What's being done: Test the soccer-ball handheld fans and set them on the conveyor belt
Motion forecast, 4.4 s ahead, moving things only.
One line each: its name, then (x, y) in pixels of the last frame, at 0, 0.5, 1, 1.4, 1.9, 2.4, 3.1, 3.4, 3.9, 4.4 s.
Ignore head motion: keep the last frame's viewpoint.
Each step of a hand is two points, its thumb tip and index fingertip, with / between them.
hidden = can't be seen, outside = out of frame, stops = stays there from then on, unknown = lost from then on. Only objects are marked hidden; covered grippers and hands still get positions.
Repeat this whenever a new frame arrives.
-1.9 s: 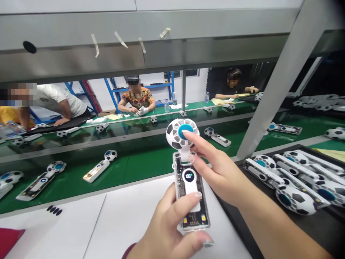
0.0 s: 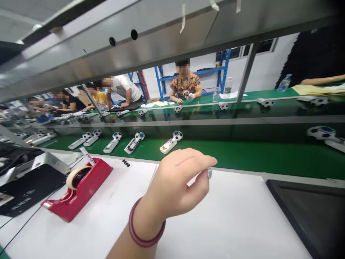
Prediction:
soccer-ball handheld fan: (171, 142) (171, 142) (183, 141) (208, 143) (240, 159) (242, 157) (260, 173) (246, 173) (234, 166) (236, 163)
soccer-ball handheld fan: (134, 142) (134, 142) (134, 142) (134, 142) (153, 140) (164, 149) (208, 185) (196, 165) (195, 164) (199, 163)
left hand: (202, 170)/(219, 164) (169, 139)/(173, 138) (179, 155)/(179, 146) (199, 153)/(194, 144) (155, 140)/(153, 139) unknown

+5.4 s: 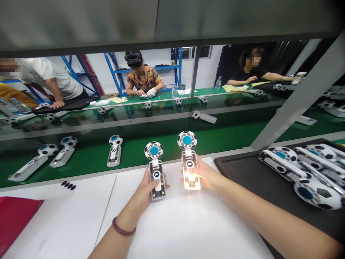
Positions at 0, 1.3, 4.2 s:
soccer-ball handheld fan: (189, 160) (190, 159) (237, 143)
soccer-ball handheld fan: (156, 170) (156, 170) (83, 174)
left hand: (162, 178)/(158, 168) (162, 180)/(158, 169) (108, 161)/(109, 154)
right hand: (188, 170)/(187, 157) (190, 173)/(188, 156) (219, 138)/(219, 134)

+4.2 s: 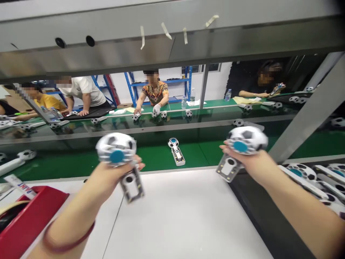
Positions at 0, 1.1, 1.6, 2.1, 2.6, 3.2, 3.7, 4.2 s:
soccer-ball handheld fan: (238, 153) (273, 131) stops
soccer-ball handheld fan: (123, 165) (168, 142) stops
soccer-ball handheld fan: (176, 151) (191, 147) (202, 168) (195, 171) (191, 172) stops
soccer-ball handheld fan: hidden (152, 148) (166, 182) (164, 170) (161, 172) (163, 173) stops
left hand: (132, 160)/(132, 155) (154, 151)/(155, 151) (154, 153)/(171, 169) (168, 176)/(162, 166) (166, 179)/(164, 173) (168, 182)/(166, 175) (169, 180)/(167, 174) (171, 184)/(167, 174)
right hand: (226, 148)/(226, 145) (185, 150)/(189, 146) (200, 144)/(194, 156) (190, 181)/(189, 172) (189, 180)/(188, 173) (187, 182)/(186, 173) (187, 181)/(186, 172) (186, 186)/(185, 171)

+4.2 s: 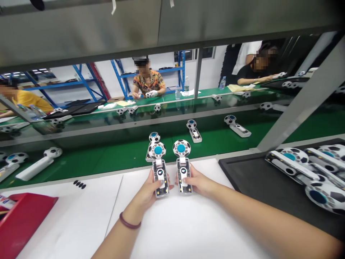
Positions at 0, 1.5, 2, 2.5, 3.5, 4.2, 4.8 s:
soccer-ball handheld fan: (183, 166) (241, 159) (253, 136) (261, 122) (233, 123) stops
soccer-ball handheld fan: (160, 169) (141, 170) (126, 157) (115, 147) (171, 137) stops
soccer-ball handheld fan: (152, 145) (152, 145) (152, 145) (152, 145) (190, 139) (196, 146) (207, 169)
soccer-ball handheld fan: (39, 163) (39, 163) (39, 163) (39, 163) hidden (128, 150) (150, 175)
left hand: (165, 180)/(162, 170) (142, 177)/(154, 163) unknown
right hand: (182, 181)/(180, 165) (216, 169)/(204, 149) unknown

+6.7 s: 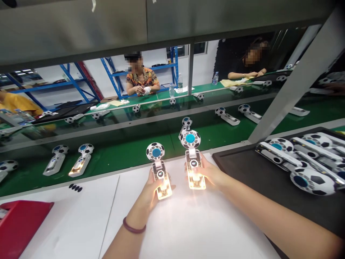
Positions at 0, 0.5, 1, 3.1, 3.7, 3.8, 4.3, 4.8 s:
soccer-ball handheld fan: (194, 160) (193, 160) (193, 160) hidden (198, 130) (190, 128) (214, 117) (214, 117)
soccer-ball handheld fan: (159, 170) (159, 171) (159, 172) hidden (147, 147) (150, 139) (178, 130) (178, 130)
soccer-ball handheld fan: (81, 160) (81, 160) (81, 160) (81, 160) (81, 160) (81, 160) (124, 142) (118, 143)
soccer-ball handheld fan: (56, 160) (56, 160) (56, 160) (56, 160) (56, 160) (56, 160) (56, 160) (99, 142)

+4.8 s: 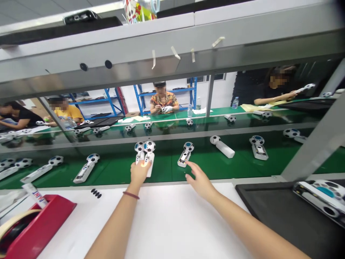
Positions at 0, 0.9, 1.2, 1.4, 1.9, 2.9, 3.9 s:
soccer-ball handheld fan: (149, 158) (240, 198) (241, 198) (241, 192) (222, 183) (224, 178) (228, 178)
soccer-ball handheld fan: (139, 155) (184, 190) (183, 197) (178, 182) (181, 181) stops
left hand: (152, 162)/(151, 163) (175, 177)/(178, 178) (170, 174)/(179, 183) (169, 176)/(168, 171) (178, 187)/(176, 181) (181, 192)/(177, 181) (180, 191)/(176, 181)
right hand: (186, 174)/(184, 161) (223, 175)/(215, 172) (226, 173)/(216, 182) (236, 182)/(220, 176) (209, 185)/(210, 178) (216, 189)/(214, 173) (224, 180)/(219, 173)

